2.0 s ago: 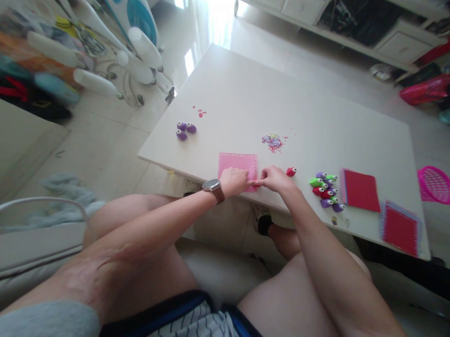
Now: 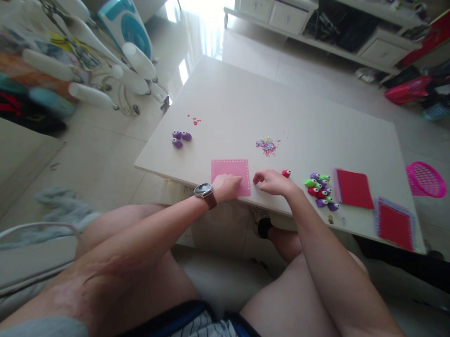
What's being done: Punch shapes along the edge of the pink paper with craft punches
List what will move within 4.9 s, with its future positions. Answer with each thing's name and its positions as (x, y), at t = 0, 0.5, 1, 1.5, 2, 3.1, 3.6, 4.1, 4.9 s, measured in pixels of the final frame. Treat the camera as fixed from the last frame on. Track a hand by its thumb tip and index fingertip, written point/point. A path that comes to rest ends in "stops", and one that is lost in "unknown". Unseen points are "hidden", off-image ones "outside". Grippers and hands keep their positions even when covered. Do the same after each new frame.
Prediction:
red craft punch: (267, 188) (268, 188) (268, 188) (268, 188) (264, 179) hidden hidden (190, 142) (190, 142)
green craft punch: (316, 185) (316, 185) (316, 185) (316, 185) (316, 185) (316, 185) (316, 185) (306, 187) (290, 189)
left hand: (236, 197)/(238, 187) (236, 195)/(238, 187) (237, 194)/(238, 188) (239, 194)/(239, 189) (253, 186)/(250, 179) (213, 158)/(212, 155) (212, 155)/(208, 147) (240, 190)/(247, 182) (242, 196)/(249, 189)
right hand: (265, 186)/(254, 183) (269, 178)/(259, 168) (267, 173)/(261, 162) (270, 172)/(269, 168) (264, 184)/(262, 183) (245, 182)/(240, 179) (262, 180)/(259, 176) (300, 182)/(302, 181) (293, 190)/(288, 184)

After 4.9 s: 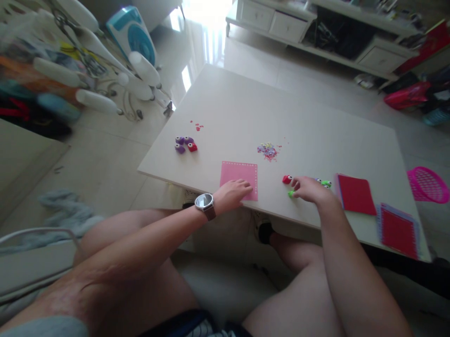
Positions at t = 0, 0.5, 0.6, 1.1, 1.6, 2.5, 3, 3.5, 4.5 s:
green craft punch: (292, 194) (268, 192) (266, 193) (262, 194) (262, 195) (261, 195) (258, 196) stops
left hand: (243, 201)/(250, 194) (243, 199)/(247, 198) (244, 199)/(247, 199) (244, 198)/(246, 200) (244, 197)/(247, 200) (244, 198)/(247, 200) (246, 199)/(248, 199) (247, 197)/(246, 196) (253, 198)/(244, 195)
right hand: (295, 195)/(290, 189) (272, 196)/(267, 193) (270, 196)/(266, 194) (266, 195)/(260, 194) (266, 196)/(259, 197) (267, 195)/(258, 198) (264, 197)/(256, 196) (259, 194)/(260, 194) (257, 195)/(258, 196)

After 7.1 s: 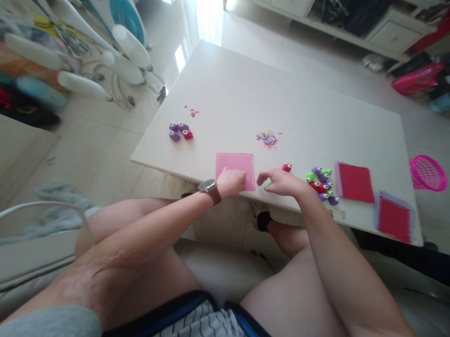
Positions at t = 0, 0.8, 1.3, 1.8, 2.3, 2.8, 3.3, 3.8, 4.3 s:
green craft punch: (268, 183) (268, 183) (263, 173) (221, 152) (210, 148) (198, 143) (186, 139) stops
green craft punch: (311, 176) (311, 176) (311, 176) (311, 176) (311, 176) (311, 176) (311, 176) (303, 176) (294, 181)
left hand: (244, 185)/(242, 184) (242, 185)/(241, 184) (261, 177)/(255, 173) (221, 156)/(224, 152) (207, 152)/(211, 150) (203, 147)/(199, 141) (244, 185)/(247, 181) (242, 192)/(248, 186) (242, 190)/(248, 186)
right hand: (270, 188)/(258, 186) (278, 175)/(272, 167) (267, 179)/(262, 174) (247, 173)/(242, 165) (241, 183)/(237, 183) (249, 184)/(245, 185) (304, 175)/(302, 169) (305, 181)/(298, 174) (298, 186)/(292, 183)

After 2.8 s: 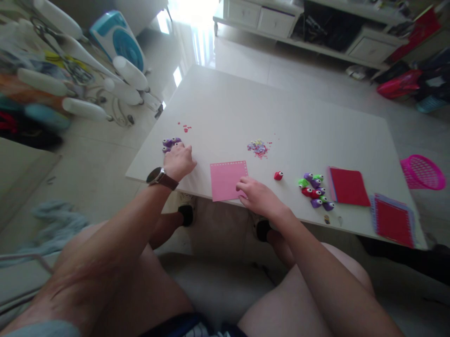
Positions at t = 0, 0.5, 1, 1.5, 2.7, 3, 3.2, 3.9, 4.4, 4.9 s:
green craft punch: (189, 157) (177, 154) stops
green craft punch: (304, 183) (304, 183) (293, 183) (285, 188) (281, 189) (293, 184) (293, 179) stops
purple craft punch: (309, 177) hidden hidden hidden hidden hidden hidden (304, 179) (291, 188) (256, 194)
left hand: (195, 160)/(192, 155) (237, 196)/(240, 191) (236, 202)/(241, 196) (236, 200)/(241, 195) (236, 198)/(239, 197) (236, 197)/(239, 197) (236, 197)/(239, 198) (236, 197)/(239, 197) (239, 196)/(239, 198) (239, 194)/(239, 199)
right hand: (241, 194)/(237, 195) (296, 181)/(295, 176) (298, 188)/(291, 181) (291, 193)/(285, 190) (285, 192)/(281, 190) (296, 186)/(293, 182) (298, 181)/(295, 176) (306, 185)/(303, 179) (289, 190)/(290, 188) (256, 196)/(256, 194)

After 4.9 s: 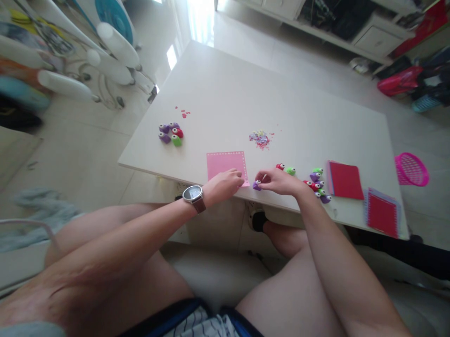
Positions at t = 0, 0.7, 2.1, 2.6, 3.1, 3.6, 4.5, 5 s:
purple craft punch: (257, 185) (255, 185) (251, 184) (248, 184) (248, 183) (248, 184) (265, 179) (267, 183)
left hand: (239, 185)/(239, 190) (239, 186)/(239, 190) (238, 185)/(236, 184) (239, 184)/(237, 184) (252, 181)/(237, 182) (252, 180)/(236, 180) (238, 180)/(237, 182) (237, 181)/(236, 183)
right hand: (256, 187)/(256, 185) (254, 185)/(254, 185) (252, 184)/(253, 185) (249, 184)/(250, 184) (248, 184)/(253, 184) (246, 186)/(253, 185) (266, 182)/(261, 181) (267, 185)/(258, 183)

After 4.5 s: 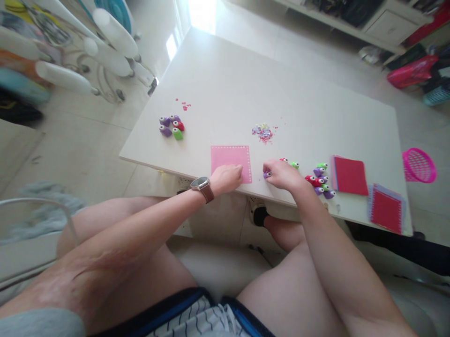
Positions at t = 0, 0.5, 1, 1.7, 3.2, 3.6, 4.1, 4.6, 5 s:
purple craft punch: (267, 174) (269, 178) (269, 178) (268, 179) hidden (187, 129) stops
left hand: (241, 175)/(239, 177) (239, 176)/(238, 177) (240, 176)/(238, 178) (242, 177)/(244, 176) (202, 147)/(204, 142) (222, 155)/(227, 149) (229, 167)/(236, 164) (225, 163)/(229, 160) (229, 166)/(236, 163)
right hand: (269, 177)/(263, 176) (270, 180)/(260, 178) (272, 167)/(267, 152) (272, 180)/(266, 178) (247, 176)/(242, 174) (247, 178)/(243, 177) (248, 180)/(242, 179) (247, 182)/(244, 183) (272, 182)/(272, 185)

